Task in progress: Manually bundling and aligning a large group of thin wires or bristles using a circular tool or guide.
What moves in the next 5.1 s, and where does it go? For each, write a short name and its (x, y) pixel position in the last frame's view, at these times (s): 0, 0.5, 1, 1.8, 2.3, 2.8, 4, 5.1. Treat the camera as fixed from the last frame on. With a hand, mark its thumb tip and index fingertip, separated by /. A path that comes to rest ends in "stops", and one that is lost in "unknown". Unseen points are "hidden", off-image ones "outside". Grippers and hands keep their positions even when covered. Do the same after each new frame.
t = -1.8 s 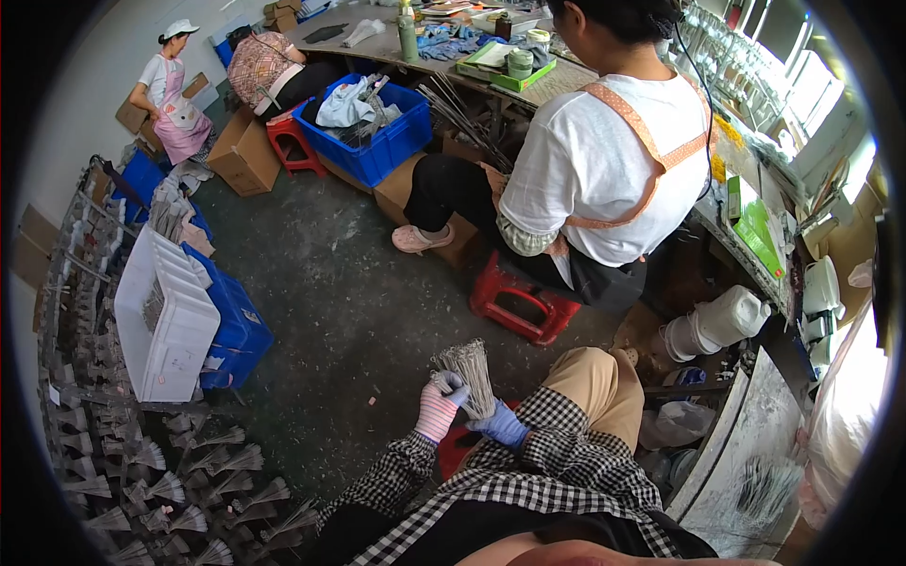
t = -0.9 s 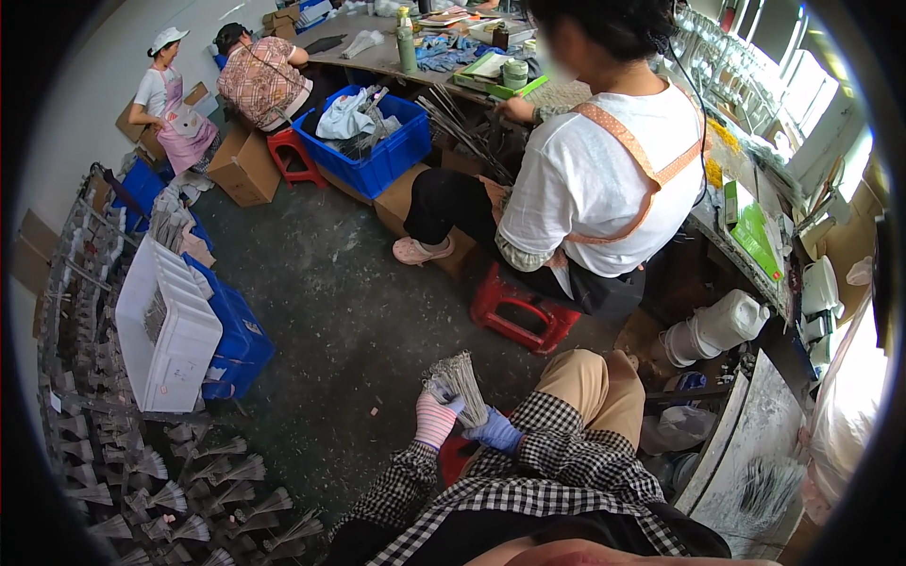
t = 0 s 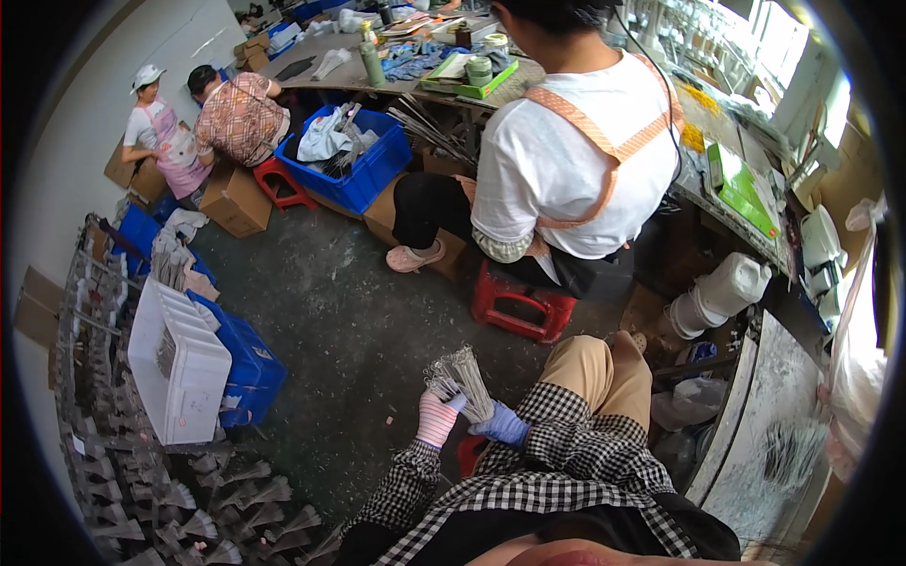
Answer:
bundle of thin grey wires: (463, 383) (545, 348) (676, 418) (675, 552) (696, 543) (699, 536) (676, 562) (659, 534)
left hand: (462, 397)/(459, 387) (544, 384)/(524, 330) (684, 452)/(719, 420) outside outside (685, 550)/(690, 548) outside (655, 528)/(676, 535)
right hand: (470, 431)/(463, 407) (525, 407)/(530, 364) (614, 465)/(632, 424) (620, 550)/(665, 527) (668, 530)/(680, 542) outside unknown

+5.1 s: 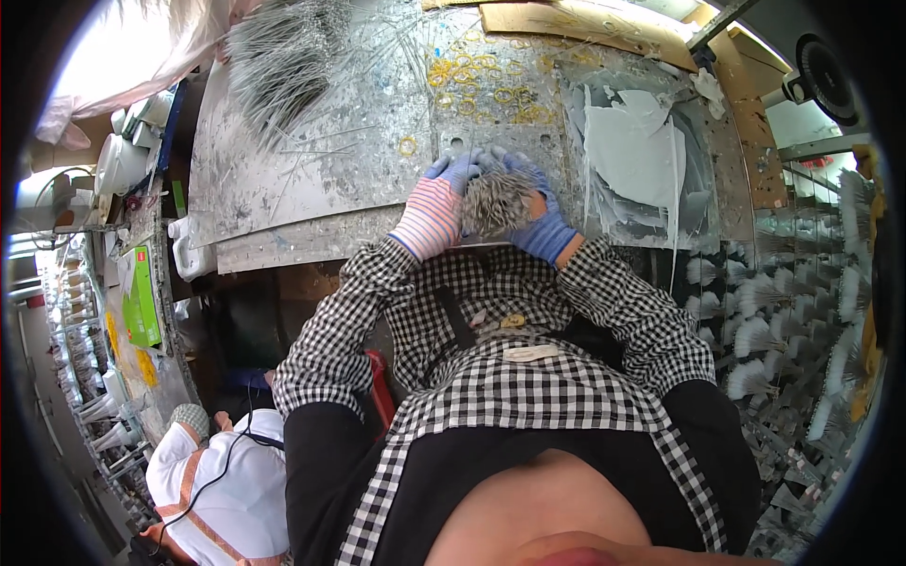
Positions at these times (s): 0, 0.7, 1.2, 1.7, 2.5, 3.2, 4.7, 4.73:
bundle of thin grey wires: (495, 202) (514, 230) (467, 244) (470, 250) (471, 251) (471, 248) (471, 236) (470, 235)
left hand: (486, 220)/(490, 174) (518, 286)/(500, 233) (476, 286)/(482, 274) (473, 287)/(480, 272) (479, 290)/(486, 268) (484, 289)/(486, 268) (488, 278)/(472, 264) (485, 280)/(470, 265)
right hand: (484, 220)/(480, 172) (496, 298)/(483, 250) (490, 285)/(484, 271) (515, 256)/(500, 272) (525, 295)/(513, 291) (492, 299)/(481, 285) (492, 289)/(494, 288) (493, 287)/(496, 287)

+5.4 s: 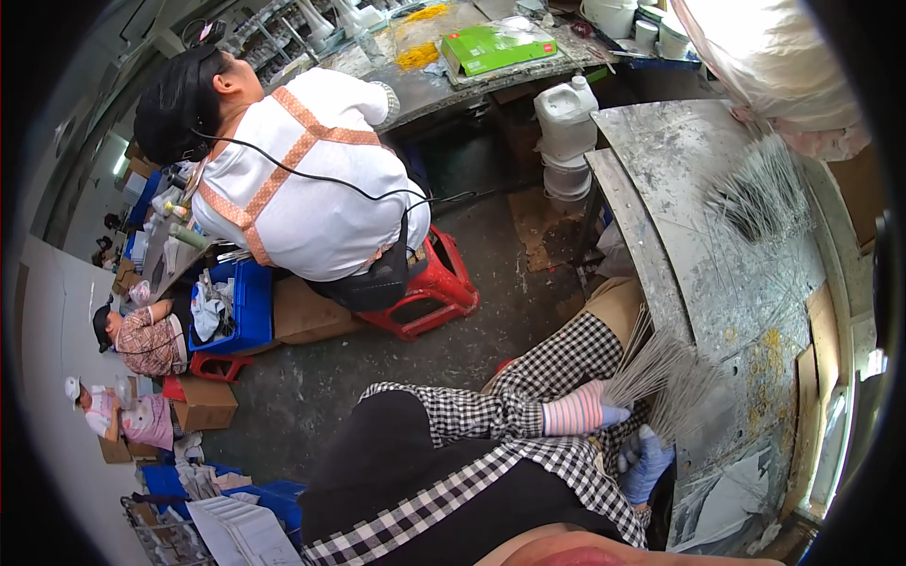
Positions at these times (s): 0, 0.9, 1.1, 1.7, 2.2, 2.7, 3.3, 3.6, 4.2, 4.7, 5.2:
bundle of thin grey wires: (665, 382) (676, 381) (675, 373) (659, 401) (646, 412) (655, 425) (652, 427) (681, 447) (722, 404) (721, 396) (719, 389)
left hand: (628, 415)/(632, 399) (615, 423)/(628, 394) (598, 379)/(605, 345) (624, 441)/(635, 431) (587, 464)/(615, 435) (631, 460)/(645, 436) (621, 450)/(636, 429) (674, 485)/(721, 461) (719, 429)/(738, 416) (712, 424)/(733, 416) (717, 429)/(739, 402)
right hand: (650, 429)/(650, 435) (662, 413)/(663, 414) (681, 422)/(684, 424) (631, 432)/(623, 433) (617, 431)/(622, 414) (612, 447)/(618, 438) (614, 448)/(613, 441) (617, 451)/(641, 420) (795, 418)/(835, 387) (737, 385)/(766, 327) (670, 397)/(720, 390)

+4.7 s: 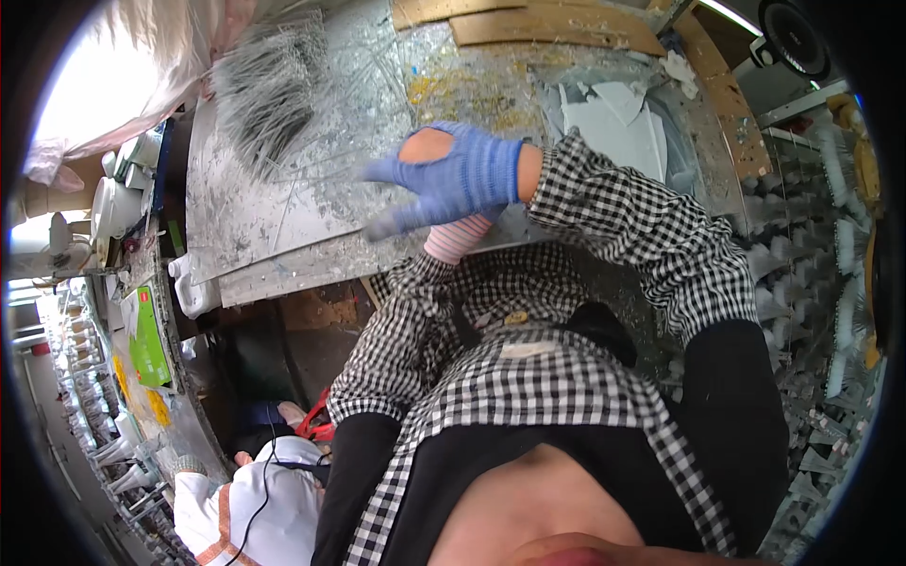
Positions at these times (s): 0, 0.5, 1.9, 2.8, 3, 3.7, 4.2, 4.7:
bundle of thin grey wires: (467, 180) (460, 179) (507, 252) (522, 300) (500, 252) (508, 260) (475, 186) (476, 186)
left hand: (506, 183)/(501, 156) (504, 192)/(473, 161) (423, 302)/(414, 286) (529, 320)/(526, 264) (523, 306)/(521, 269) (552, 288)/(547, 189) (511, 194)/(499, 169) (497, 191)/(481, 171)
right hand: (391, 248)/(333, 187) (466, 236)/(469, 169) (514, 303)/(515, 295) (501, 334)/(497, 284) (502, 307)/(497, 298) (503, 324)/(468, 260) (510, 148)/(487, 96) (380, 298)/(313, 225)

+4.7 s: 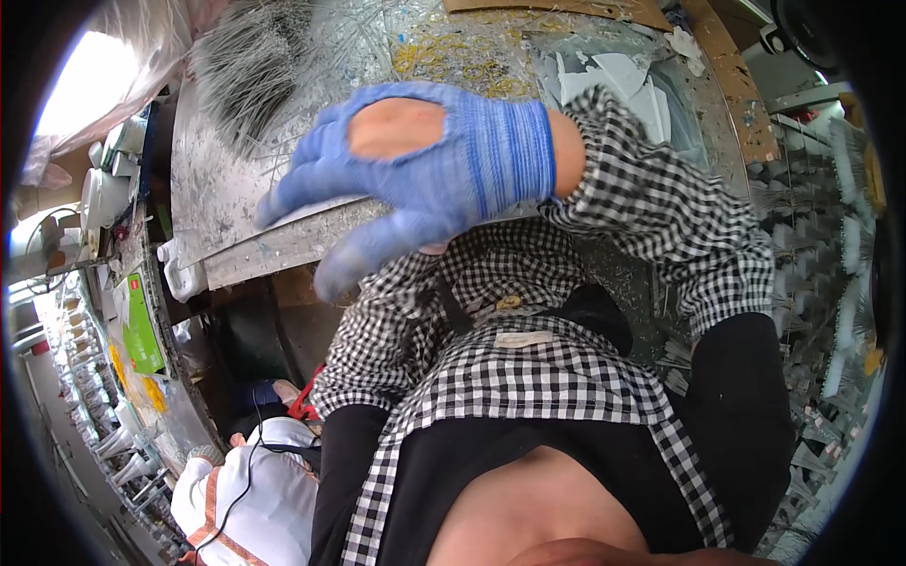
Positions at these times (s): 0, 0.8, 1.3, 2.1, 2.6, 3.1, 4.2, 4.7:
bundle of thin grey wires: (460, 156) (456, 155) (480, 182) (513, 127) hidden hidden hidden hidden
left hand: (488, 161)/(471, 141) (519, 183)/(516, 74) (514, 157)/(497, 142) (542, 131)/(524, 108) (532, 131)/(525, 105) (513, 160)/(517, 137) (518, 181)/(527, 157) unknown
right hand: (350, 280)/(280, 204) (476, 258)/(441, 216) (452, 173)/(456, 140) (462, 256)/(448, 254) (592, 257)/(575, 273) (445, 134)/(432, 131) (514, 143)/(526, 120) (519, 141)/(531, 122)

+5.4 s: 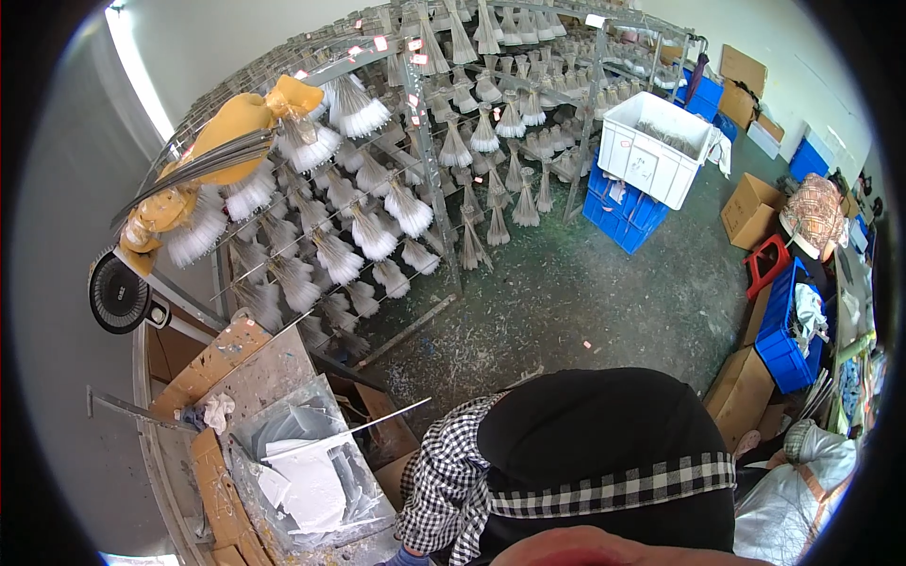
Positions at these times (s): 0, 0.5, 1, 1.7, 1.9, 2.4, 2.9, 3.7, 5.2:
left hand: outside outside outside outside outside/(355, 562) outside/(353, 556) outside/(348, 563) (293, 490)/(283, 482) (300, 485)/(272, 475)
right hand: (377, 553)/(360, 545) outside outside outside outside outside (414, 563)/outside (338, 467)/(303, 461) (340, 494)/(305, 486)

